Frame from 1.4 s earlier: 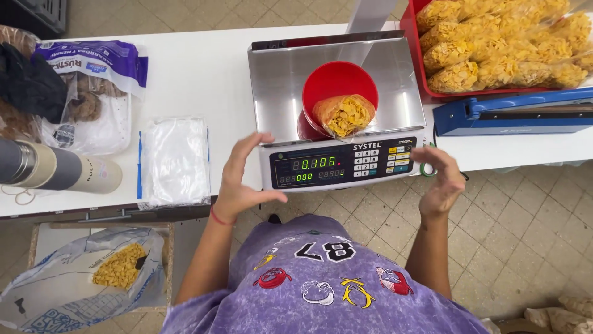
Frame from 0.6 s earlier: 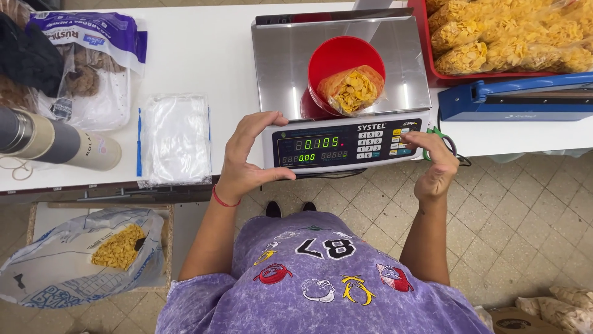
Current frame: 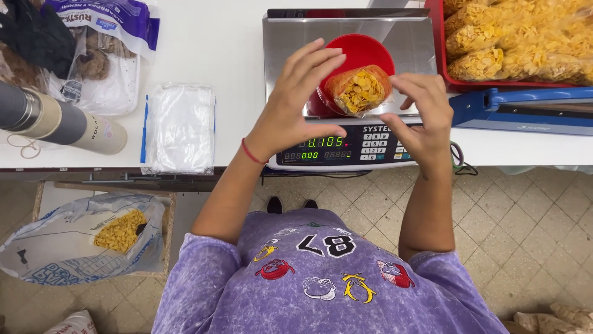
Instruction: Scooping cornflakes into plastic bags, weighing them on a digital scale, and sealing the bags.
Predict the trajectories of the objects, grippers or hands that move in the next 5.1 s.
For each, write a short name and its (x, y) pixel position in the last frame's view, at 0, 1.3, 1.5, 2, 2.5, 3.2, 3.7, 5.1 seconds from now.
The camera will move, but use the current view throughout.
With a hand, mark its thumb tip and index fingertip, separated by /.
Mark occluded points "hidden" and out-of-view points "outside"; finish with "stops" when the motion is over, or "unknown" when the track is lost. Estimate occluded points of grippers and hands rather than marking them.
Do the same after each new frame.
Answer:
clear plastic bag of cornflakes: (358, 90) (134, 236) (128, 248) (137, 252) (99, 259) (215, 156) (377, 73) (360, 90)
left hand: (351, 134)/(343, 58) (105, 231)/(114, 210) (86, 247)/(101, 233) (71, 261)/(99, 256) (107, 257)/(75, 245) (237, 168)/(179, 117) (376, 99)/(365, 7) (326, 170)/(304, 86)
right hand: (380, 110)/(390, 83) (91, 200)/(101, 203) (95, 217)/(102, 219) (123, 220)/(128, 221) (66, 231)/(74, 230) (245, 152)/(255, 140) (429, 78)/(426, 75) (423, 136)/(434, 121)

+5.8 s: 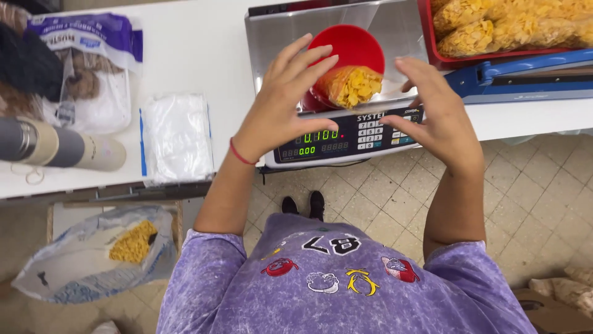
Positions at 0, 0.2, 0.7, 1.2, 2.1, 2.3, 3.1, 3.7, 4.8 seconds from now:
clear plastic bag of cornflakes: (350, 86) (350, 86) (411, 44) outside outside outside outside outside outside
left hand: (342, 128)/(337, 58) (358, 117)/(358, 57) (415, 17)/(421, 5) outside outside outside outside outside outside
right hand: (381, 122)/(395, 64) (375, 108)/(377, 71) (437, 31)/(440, 32) outside outside outside outside outside outside

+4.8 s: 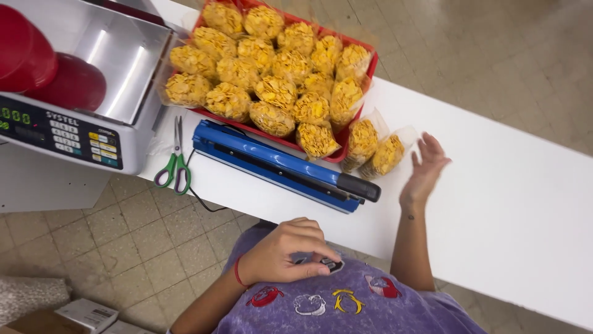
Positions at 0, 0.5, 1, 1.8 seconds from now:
left hand: (333, 271)/(340, 262) (255, 293)/(262, 282) (36, 332)/(48, 323) outside
right hand: (453, 160)/(431, 135) (323, 303)/(299, 264) outside/(11, 327) outside

